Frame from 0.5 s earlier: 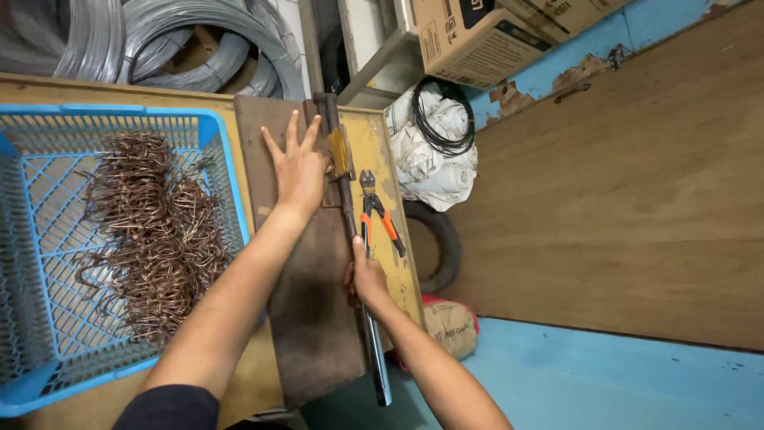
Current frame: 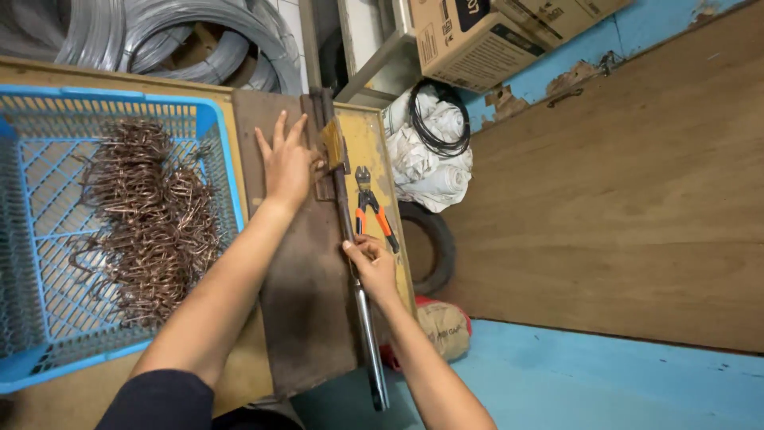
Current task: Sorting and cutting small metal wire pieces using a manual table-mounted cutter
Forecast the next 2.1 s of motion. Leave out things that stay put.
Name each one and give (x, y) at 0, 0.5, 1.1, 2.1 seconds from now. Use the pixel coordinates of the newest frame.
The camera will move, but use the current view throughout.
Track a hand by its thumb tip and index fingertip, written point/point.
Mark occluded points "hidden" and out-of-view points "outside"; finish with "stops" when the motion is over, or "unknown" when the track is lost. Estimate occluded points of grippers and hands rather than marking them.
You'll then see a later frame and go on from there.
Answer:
metal cutter lever with chrome handle: (355, 265) (389, 253) (347, 274) (304, 251)
small copper wire piece: (321, 165) (317, 197) hidden hidden
left hand: (324, 167)/(323, 160) (325, 199)/(323, 193) (246, 283)/(240, 276) (128, 264)/(114, 236)
right hand: (347, 244)/(352, 253) (370, 222)/(375, 229) (339, 253)/(353, 246) (182, 149)/(191, 142)

